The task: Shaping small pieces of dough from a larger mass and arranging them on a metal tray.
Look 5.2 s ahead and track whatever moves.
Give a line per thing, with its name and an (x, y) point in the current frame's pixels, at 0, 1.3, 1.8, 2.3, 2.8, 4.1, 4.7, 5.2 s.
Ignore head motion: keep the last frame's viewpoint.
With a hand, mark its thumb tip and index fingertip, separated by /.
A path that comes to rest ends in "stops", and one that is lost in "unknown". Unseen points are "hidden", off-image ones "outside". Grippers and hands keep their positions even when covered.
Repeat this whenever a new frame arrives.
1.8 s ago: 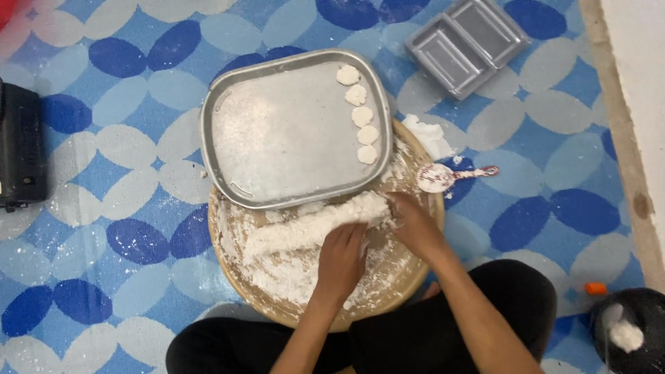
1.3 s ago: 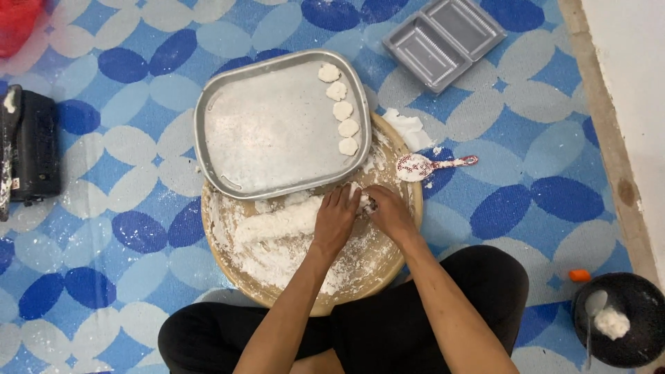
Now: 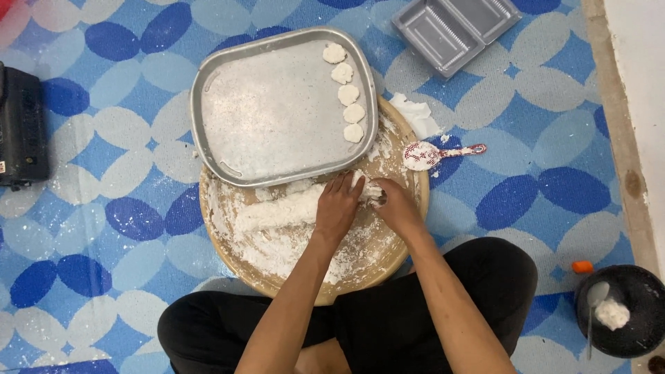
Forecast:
small white dough piece: (372, 192) (351, 217) (335, 224) (334, 225) (318, 226) hidden hidden (302, 244)
left hand: (360, 202)/(361, 179) (344, 221)/(341, 209) (333, 232)/(331, 224) (325, 231)/(321, 217) (298, 219)/(313, 208) (277, 231)/(273, 222) (295, 249)/(292, 224) (312, 250)/(308, 240)
right hand: (369, 210)/(373, 187) (344, 234)/(346, 202) (340, 234)/(341, 219) (341, 241)/(341, 220) (331, 245)/(322, 224) (309, 249)/(308, 239) (303, 232)/(311, 228) (314, 251)/(314, 235)

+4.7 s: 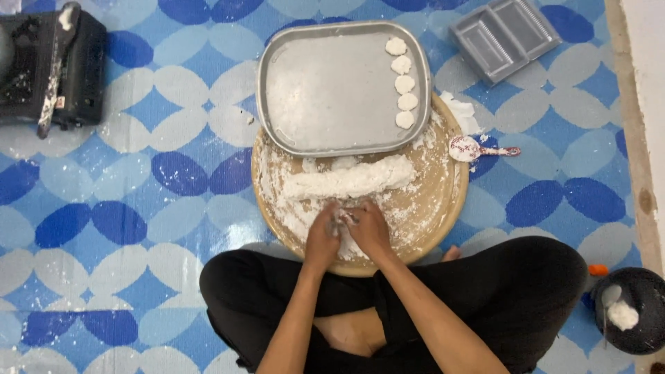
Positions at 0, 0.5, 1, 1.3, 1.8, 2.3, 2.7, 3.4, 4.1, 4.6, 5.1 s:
small white dough piece: hidden (347, 226) (353, 228) (342, 222) (318, 213) (315, 211) (314, 212) (331, 219) (367, 220) (366, 224) (367, 218)
left hand: (340, 230)/(338, 206) (354, 233)/(348, 226) (348, 228)/(350, 229) (341, 216)/(340, 217) (314, 212)/(311, 206) (312, 209)/(308, 204) (312, 210)/(307, 204) (333, 217)/(329, 210) (365, 222)/(355, 209) (378, 236)/(365, 211) (377, 230)/(365, 206)
right hand: (343, 218)/(349, 216) (364, 231)/(361, 217) (361, 241)/(357, 220) (354, 233)/(356, 206) (335, 251)/(331, 225) (338, 243)/(329, 218) (354, 251)/(343, 229) (366, 245)/(354, 226) (376, 226)/(379, 218) (372, 224)/(373, 224) (375, 216)/(376, 216)

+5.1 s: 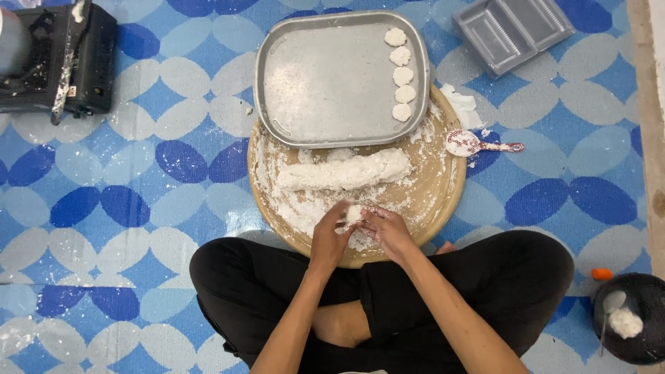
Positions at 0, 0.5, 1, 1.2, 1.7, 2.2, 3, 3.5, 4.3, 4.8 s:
small white dough piece: (353, 214) (352, 219) (368, 225) (380, 224) (377, 241) (354, 213) (350, 207) stops
left hand: (361, 226)/(350, 202) (358, 230)/(348, 207) (357, 215)/(353, 198) (368, 221)/(370, 205) (337, 206)/(360, 205) (352, 217)/(348, 208) (338, 203)/(338, 197) (345, 208)/(350, 200) (344, 209)/(338, 204) (359, 218)/(345, 198)
right hand: (361, 212)/(364, 212) (359, 229)/(358, 218) (368, 244)/(368, 220) (380, 248)/(379, 220) (376, 256)/(376, 234) (360, 232)/(357, 211) (347, 219)/(351, 189) (345, 220)/(345, 189) (356, 211)/(354, 200) (353, 209)/(357, 200)

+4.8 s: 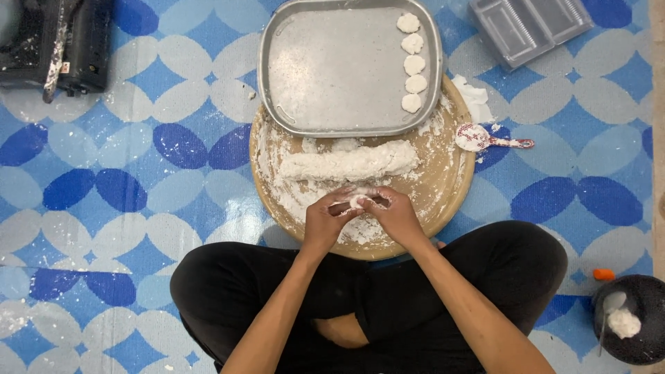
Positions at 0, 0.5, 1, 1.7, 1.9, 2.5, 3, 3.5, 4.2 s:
left hand: (366, 213)/(352, 192) (356, 205)/(351, 193) (366, 212)/(353, 190) (359, 207)/(351, 190) (359, 209)/(347, 187) (357, 210)/(348, 196) (360, 211)/(348, 193) (355, 205)/(348, 190) (354, 202)/(344, 187)
right hand: (360, 204)/(364, 194) (367, 206)/(367, 194) (363, 206)/(364, 194) (361, 201)/(365, 186) (368, 202)/(374, 183) (367, 206)/(371, 193) (364, 205)/(361, 199) (361, 208)/(366, 191) (361, 209)/(364, 189)

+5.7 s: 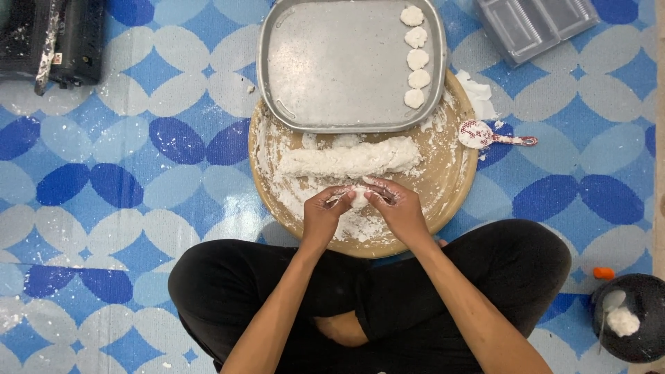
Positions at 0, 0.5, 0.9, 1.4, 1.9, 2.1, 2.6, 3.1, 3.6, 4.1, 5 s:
left hand: (353, 195)/(350, 190) (355, 199)/(345, 188) (351, 195)/(342, 182) (353, 196)/(349, 190) (355, 203)/(339, 181) (352, 198)/(343, 185) (359, 203)/(351, 188) (357, 202)/(348, 187) (352, 195)/(341, 185) (352, 196)/(348, 188) (354, 201)/(348, 190)

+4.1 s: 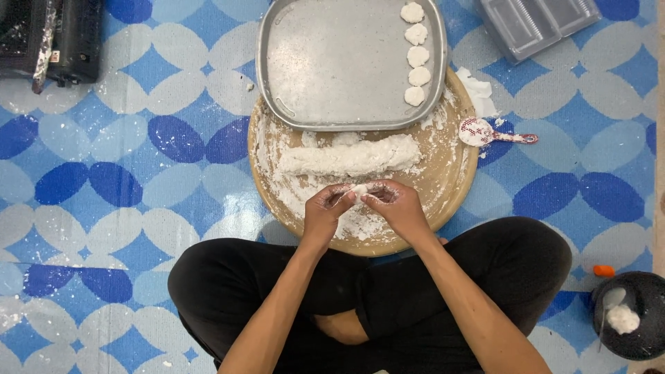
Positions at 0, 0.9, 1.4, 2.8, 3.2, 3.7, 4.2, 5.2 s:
small white dough piece: (359, 191) (359, 193) (359, 190) (358, 196) (360, 190) (358, 185) (374, 178) (369, 180)
left hand: (354, 196)/(350, 188) (356, 201)/(350, 189) (362, 206)/(355, 185) (362, 208)/(351, 184) (355, 197)/(353, 185) (349, 188)/(346, 179) (369, 187)/(362, 177) (367, 184)/(347, 165)
right hand: (369, 202)/(373, 186) (367, 205)/(369, 187) (374, 195)/(375, 181) (370, 193)/(369, 193) (366, 196)/(367, 190) (365, 201)/(372, 176) (376, 191)/(385, 172) (375, 187)/(378, 177)

